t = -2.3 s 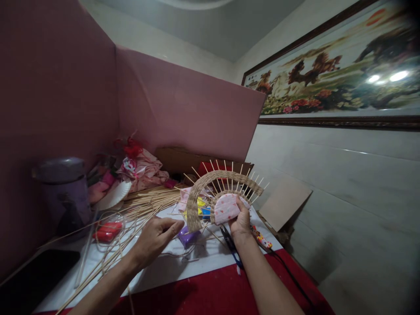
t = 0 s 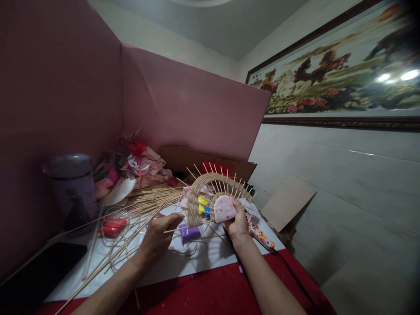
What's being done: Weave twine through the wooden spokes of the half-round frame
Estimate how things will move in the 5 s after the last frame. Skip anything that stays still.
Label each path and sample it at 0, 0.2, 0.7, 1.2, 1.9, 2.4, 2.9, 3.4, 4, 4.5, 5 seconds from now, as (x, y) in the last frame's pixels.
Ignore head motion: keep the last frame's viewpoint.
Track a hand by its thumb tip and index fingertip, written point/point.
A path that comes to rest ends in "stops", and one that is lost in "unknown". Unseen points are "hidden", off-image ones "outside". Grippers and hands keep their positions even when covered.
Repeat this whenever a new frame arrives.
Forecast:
half-round woven frame with wooden spokes: (219, 199) (218, 199) (217, 202) (215, 204) (216, 205) (215, 208) (217, 208) (212, 211) (215, 210) (219, 204) (221, 203)
strand of jute twine: (182, 218) (183, 218) (183, 218) (180, 215) (177, 216) (174, 214) (172, 212) (173, 212) (173, 209) (169, 208) (165, 206)
left hand: (181, 221)/(184, 219) (181, 220)/(185, 220) (181, 221)/(185, 219) (178, 216)/(180, 218) (176, 217)/(166, 221) (174, 214)/(169, 218) (171, 211)/(168, 213) (176, 216)/(173, 218) (171, 210)/(169, 213) (164, 206)/(161, 210) (159, 205)/(156, 207)
right hand: (231, 199)/(229, 197) (231, 198)/(229, 198) (228, 199)/(227, 199) (228, 200)/(227, 199) (228, 199)/(228, 199) (227, 200)/(227, 199) (227, 201)/(226, 199) (223, 202)/(223, 201) (225, 201)/(226, 200) (229, 200)/(229, 199) (231, 200)/(231, 199)

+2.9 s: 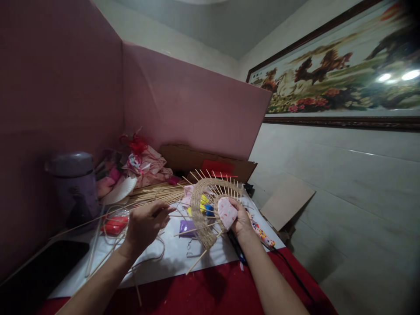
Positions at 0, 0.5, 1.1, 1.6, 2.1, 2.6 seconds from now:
strand of jute twine: (175, 210) (175, 211) (175, 208) (171, 207) stops
left hand: (173, 209)/(170, 212) (178, 214)/(174, 217) (174, 209)/(171, 212) (167, 205)/(163, 208) (161, 203)/(158, 206) (165, 204)/(162, 205)

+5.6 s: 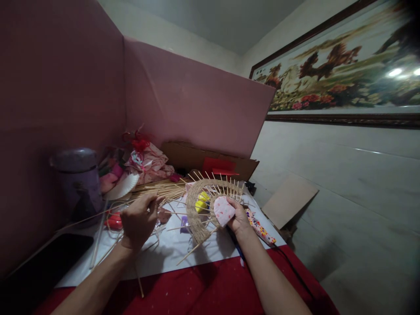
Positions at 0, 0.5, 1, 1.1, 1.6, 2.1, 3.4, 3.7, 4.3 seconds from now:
half-round woven frame with wooden spokes: (216, 207) (214, 211) (212, 214) (212, 214) (211, 214) (212, 213) (210, 221) (210, 222) (210, 225)
strand of jute twine: (167, 201) (172, 207) (175, 209) (175, 209) (174, 207) (172, 205) (173, 209) (174, 210) (175, 214)
left hand: (163, 199)/(160, 200) (171, 204)/(169, 207) (174, 209)/(171, 210) (175, 209)/(171, 210) (172, 206)/(168, 208) (171, 204)/(165, 208) (170, 206)/(166, 208) (172, 207)/(166, 210) (175, 211)/(167, 214)

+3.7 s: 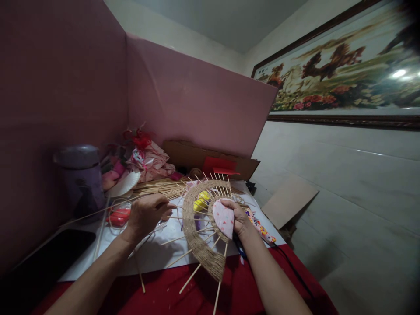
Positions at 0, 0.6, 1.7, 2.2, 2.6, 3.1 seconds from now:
left hand: (173, 204)/(167, 207) (176, 208)/(168, 211) (180, 210)/(177, 216) (179, 207)/(177, 212) (171, 202)/(169, 203) (170, 201)/(166, 202)

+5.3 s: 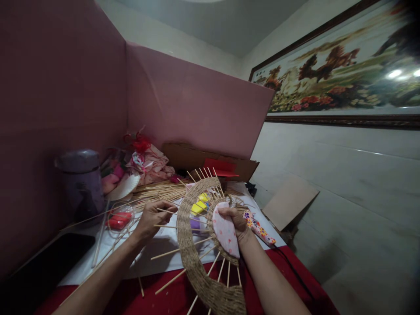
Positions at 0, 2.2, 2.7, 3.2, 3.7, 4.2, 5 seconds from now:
half-round woven frame with wooden spokes: (210, 233) (207, 180) (190, 193) (174, 203) (172, 210) (164, 209) (161, 204)
strand of jute twine: (174, 208) (146, 240) (146, 240) (210, 201) (210, 199) (209, 204) (207, 211)
left hand: (178, 208)/(176, 211) (203, 212)/(204, 202) (179, 191)/(182, 183) (162, 192)/(164, 189) (164, 198)/(167, 197) (155, 198)/(159, 196) (153, 193)/(157, 192)
right hand: (219, 212)/(216, 212) (235, 187)/(219, 178) unknown

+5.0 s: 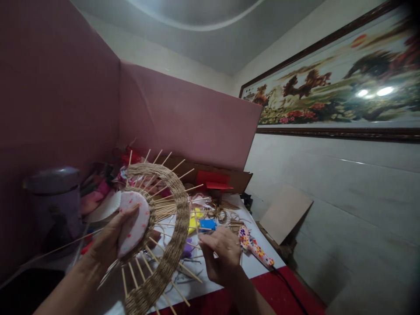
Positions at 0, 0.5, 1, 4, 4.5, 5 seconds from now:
strand of jute twine: (198, 234) (196, 232) (196, 221) (196, 229) (188, 241) (183, 241)
right hand: (204, 245)/(199, 241) (206, 247)/(195, 239) (205, 226)/(198, 225) (201, 233)/(194, 237) (187, 243)/(182, 246) (186, 250)/(180, 252)

